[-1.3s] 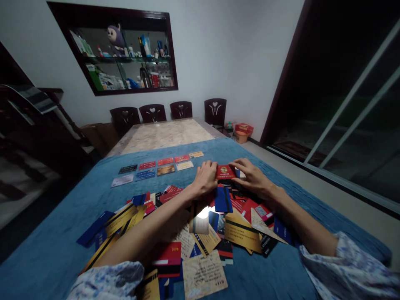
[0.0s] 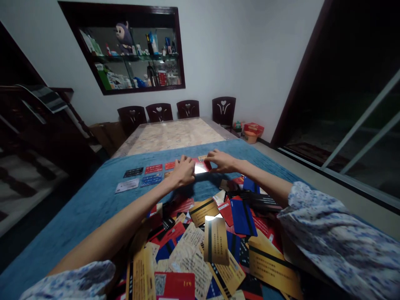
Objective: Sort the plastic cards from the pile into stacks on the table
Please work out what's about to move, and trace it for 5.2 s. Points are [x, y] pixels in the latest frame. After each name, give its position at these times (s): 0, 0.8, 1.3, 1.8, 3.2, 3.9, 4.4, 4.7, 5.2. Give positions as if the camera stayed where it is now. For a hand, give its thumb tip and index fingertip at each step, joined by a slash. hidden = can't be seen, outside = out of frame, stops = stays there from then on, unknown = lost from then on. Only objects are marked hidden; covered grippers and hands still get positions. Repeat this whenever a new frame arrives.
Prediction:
red card with gold emblem: [201, 167] [191, 161] stops
left hand: [192, 175]/[195, 169] [185, 168]/[186, 166] [185, 167]/[186, 166] [185, 168]/[186, 167] [189, 163]/[192, 164] [216, 172]/[220, 173] [239, 181]/[242, 183] [243, 187]/[246, 191] [244, 185]/[239, 187]
right hand: [210, 172]/[205, 164] [198, 165]/[195, 161] [198, 165]/[195, 161] [198, 164]/[196, 163] [216, 161]/[211, 161] [251, 171]/[248, 173] [263, 183]/[244, 177] [264, 185]/[244, 180] [256, 183]/[245, 179]

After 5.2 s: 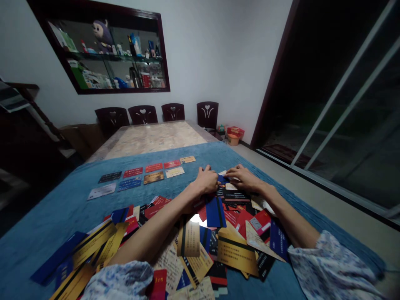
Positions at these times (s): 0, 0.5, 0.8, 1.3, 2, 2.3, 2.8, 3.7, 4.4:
blue card with white lettering: [223, 179] [221, 177] [219, 175] [219, 174] [219, 169] [219, 168] [212, 174] [187, 185] [153, 190]
left hand: [220, 184]/[216, 186] [216, 182]/[216, 183] [212, 175]/[214, 180] [207, 174]/[215, 169] [212, 172]/[213, 164] [211, 176]/[212, 165] [204, 181]/[207, 170] [176, 193]/[181, 183] [141, 202]/[150, 190]
right hand: [231, 182]/[222, 179] [227, 179]/[221, 178] [227, 174]/[223, 174] [229, 174]/[221, 168] [226, 175]/[221, 163] [225, 174]/[220, 162] [220, 179]/[214, 167] [195, 190]/[191, 180] [164, 197]/[161, 187]

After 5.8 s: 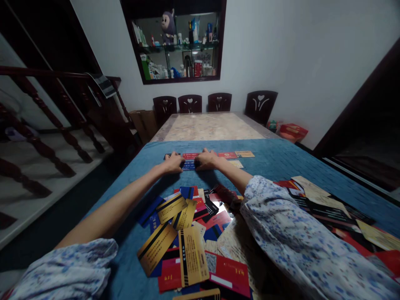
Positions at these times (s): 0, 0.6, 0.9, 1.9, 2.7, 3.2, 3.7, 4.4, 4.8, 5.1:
beige card with dark lettering: hidden hidden hidden hidden [306, 186] [315, 188] [321, 190] [321, 190] [322, 188] [324, 185]
left hand: [181, 171]/[185, 167] [180, 171]/[184, 167] [179, 170]/[184, 167] [201, 164]/[210, 159] [254, 176]/[263, 174] [299, 189]/[306, 190] [304, 191]/[307, 196] [299, 189]/[303, 192] [297, 187]/[303, 192] [299, 185]/[305, 187]
right hand: [197, 170]/[196, 165] [198, 169]/[196, 166] [199, 168]/[197, 164] [226, 161]/[225, 162] [309, 176]/[301, 178] [324, 191]/[316, 188] [323, 196]/[315, 191] [319, 198]/[313, 190] [320, 195]/[313, 189] [326, 189]/[316, 189]

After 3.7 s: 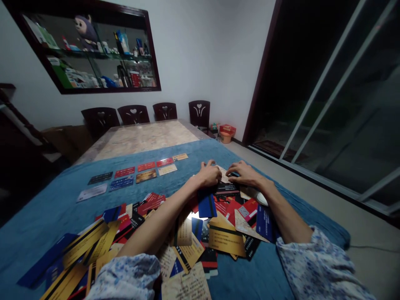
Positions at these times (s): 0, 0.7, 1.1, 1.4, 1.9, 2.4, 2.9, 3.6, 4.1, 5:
beige card with dark lettering: [225, 176] [225, 175] [225, 174] [226, 172] [224, 170] [224, 168] [223, 168] [222, 169] [222, 168] [199, 170]
left hand: [216, 180]/[220, 183] [214, 179]/[218, 181] [213, 178]/[218, 181] [214, 176]/[218, 176] [212, 172]/[218, 172] [212, 171]/[217, 170] [213, 172]/[218, 163] [214, 174]/[216, 168] [213, 175]/[215, 170] [192, 178]/[192, 175]
right hand: [228, 179]/[226, 177] [225, 182]/[224, 177] [225, 180]/[224, 176] [228, 174]/[225, 176] [231, 173]/[225, 171] [230, 173]/[227, 170] [229, 172]/[225, 164] [227, 174]/[224, 164] [226, 174]/[224, 165] [208, 175]/[207, 170]

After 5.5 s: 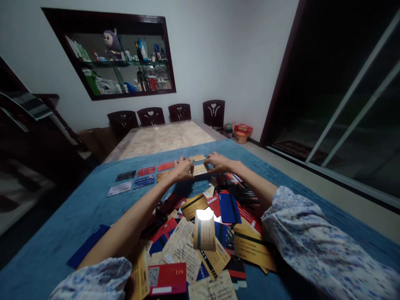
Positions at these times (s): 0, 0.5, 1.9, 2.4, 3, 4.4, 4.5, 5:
beige card with dark lettering: [199, 169] [186, 169] stops
left hand: [192, 179]/[191, 177] [179, 178]/[179, 177] [180, 177]/[181, 175] [181, 174]/[183, 174] [206, 176]/[212, 175] [291, 230]/[296, 220] [284, 219]/[288, 209] [255, 189]/[260, 187]
right hand: [209, 174]/[208, 171] [195, 173]/[195, 170] [193, 170]/[192, 170] [206, 167]/[201, 164] [241, 171]/[236, 173] [279, 187]/[274, 188] [275, 185]/[270, 185] [262, 179]/[253, 177]

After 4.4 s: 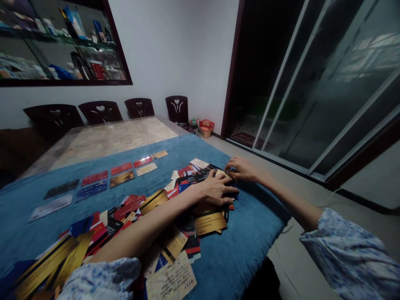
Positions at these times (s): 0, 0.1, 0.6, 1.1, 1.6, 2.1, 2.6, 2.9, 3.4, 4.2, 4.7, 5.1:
indigo blue card with white lettering: hidden hidden [215, 174] [210, 170] [206, 170] [209, 171] [209, 169] [207, 165] stops
left hand: [235, 203]/[239, 194] [231, 196]/[234, 188] [211, 176]/[215, 174] [207, 175]/[205, 175] [209, 176]/[202, 175] [205, 178]/[204, 177] [203, 171]/[203, 174] [198, 164]/[204, 164] [193, 169]/[200, 160] [197, 170]/[199, 161] stops
right hand: [228, 172]/[225, 173] [226, 170]/[223, 171] [217, 167]/[210, 167] [217, 169]/[208, 168] [211, 172]/[206, 171] [216, 173]/[205, 170] [212, 170]/[205, 170] [211, 165]/[207, 163] [213, 169]/[205, 160] stops

